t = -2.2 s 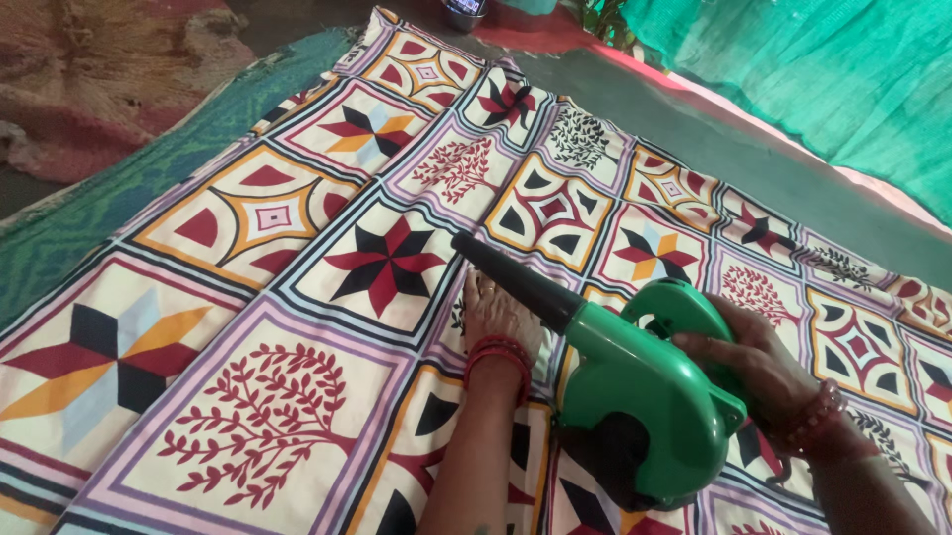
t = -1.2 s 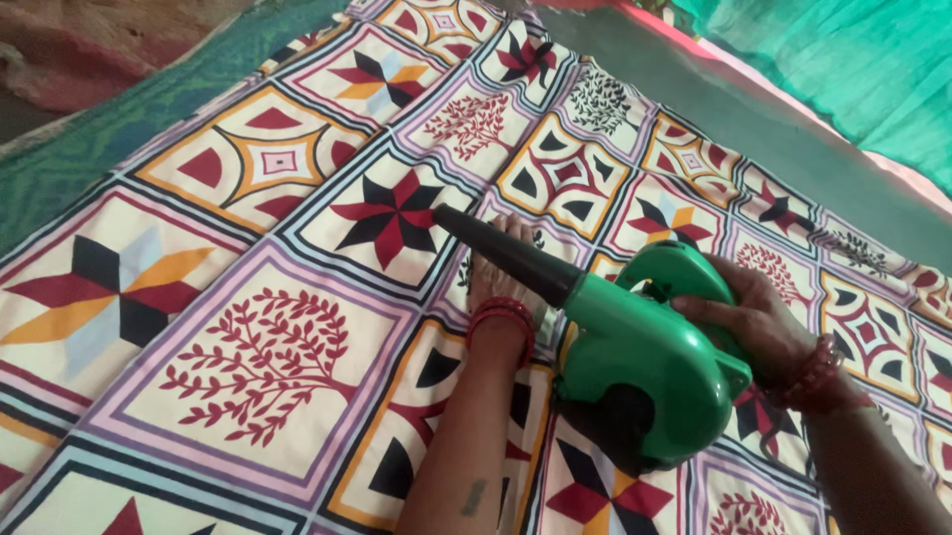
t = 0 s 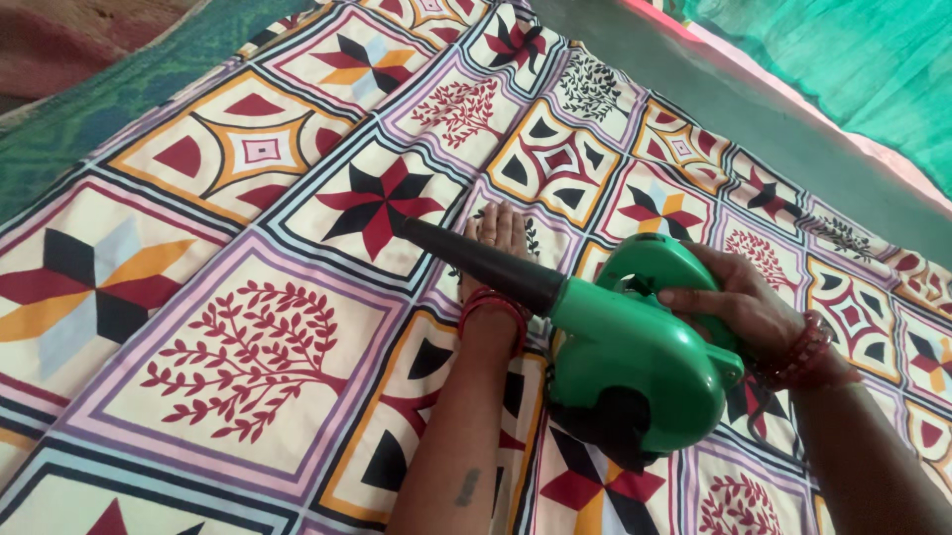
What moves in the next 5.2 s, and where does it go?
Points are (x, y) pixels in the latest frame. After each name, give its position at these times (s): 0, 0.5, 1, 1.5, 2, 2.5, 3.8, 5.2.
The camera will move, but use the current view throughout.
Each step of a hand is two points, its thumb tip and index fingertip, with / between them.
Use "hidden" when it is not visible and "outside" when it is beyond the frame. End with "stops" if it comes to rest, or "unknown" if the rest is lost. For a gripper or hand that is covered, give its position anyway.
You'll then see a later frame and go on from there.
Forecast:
green handheld air blower: (632, 349) (634, 362) (642, 386) (647, 404) (665, 431) (673, 449) (683, 449) (701, 377)
left hand: (530, 254)/(515, 209) (528, 259)/(512, 209) (530, 264)/(516, 211) (531, 249)/(515, 207) (532, 253)/(510, 204) (528, 247)/(511, 204) (604, 305)/(597, 257) (602, 304)/(598, 256)
right hand: (664, 296)/(648, 263) (679, 315)/(662, 273) (695, 344)/(682, 296) (715, 370)/(703, 335) (737, 405)/(731, 374) (748, 426)/(746, 398) (764, 460)/(776, 431) (776, 390)/(793, 382)

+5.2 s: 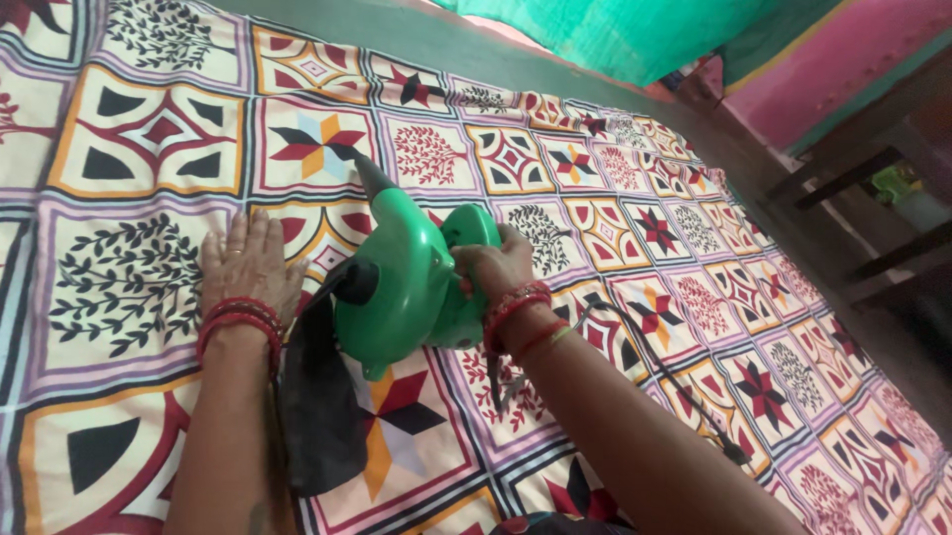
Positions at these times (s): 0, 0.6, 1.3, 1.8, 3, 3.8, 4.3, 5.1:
green handheld air blower: (406, 272) (405, 257) (405, 246) (403, 242) (418, 221) (423, 213) (432, 204) (443, 199)
left hand: (304, 258)/(272, 215) (303, 258)/(272, 217) (303, 260)/(270, 217) (271, 254)/(273, 217) (271, 257)/(274, 219) (281, 262)/(272, 220) (291, 299)/(270, 216) (284, 266)/(267, 216)
right hand: (456, 248)/(467, 234) (455, 232)/(463, 225) (455, 225)/(459, 214) (455, 227)/(474, 213) (468, 210)/(488, 206) (478, 201)/(498, 198) (490, 191)/(503, 194) (502, 177)/(508, 187)

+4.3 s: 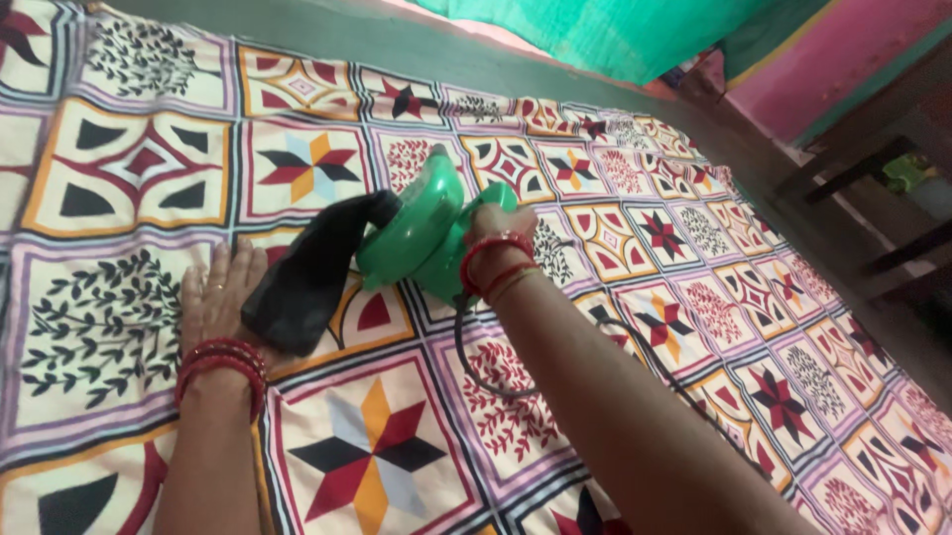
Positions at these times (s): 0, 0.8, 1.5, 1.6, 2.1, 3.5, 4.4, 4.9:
green handheld air blower: (425, 223) (438, 215) (483, 233) (488, 236) (510, 259) (575, 323) (598, 320) (594, 310)
left hand: (285, 327)/(258, 244) (274, 295)/(255, 244) (283, 293)/(255, 244) (283, 290)/(255, 243) (281, 291)/(252, 244) (470, 284)/(438, 269) (509, 309)/(482, 276) (520, 314)/(496, 279)
right hand: (485, 207)/(499, 209) (498, 191)/(504, 200) (531, 218)/(534, 208) (538, 222)/(539, 211) (557, 238)/(557, 229) (618, 303)/(624, 285) (643, 307)/(651, 293) (641, 296)/(647, 284)

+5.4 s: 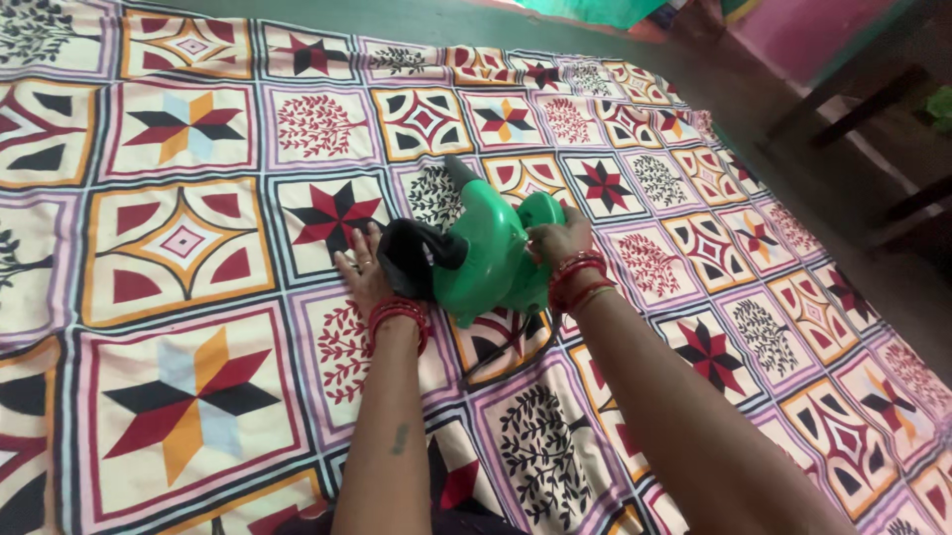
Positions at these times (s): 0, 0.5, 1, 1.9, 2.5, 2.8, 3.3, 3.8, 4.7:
green handheld air blower: (489, 250) (500, 259) (535, 271) (618, 315) (574, 270) (576, 265) (567, 262) (563, 260) (577, 270)
left hand: (410, 260)/(390, 229) (412, 257)/(385, 227) (435, 267)/(409, 230) (473, 277)/(441, 237) (453, 278)/(453, 240) (456, 278)/(453, 241) (470, 283)/(459, 242) (471, 283)/(462, 247) (510, 294)/(499, 256)
right hand: (530, 228)/(542, 211) (538, 235)/(548, 208) (576, 248)/(591, 218) (651, 288)/(666, 256) (608, 241)/(626, 214) (611, 237)/(625, 211) (597, 230)/(605, 192) (585, 226)/(583, 182) (621, 251)/(635, 236)

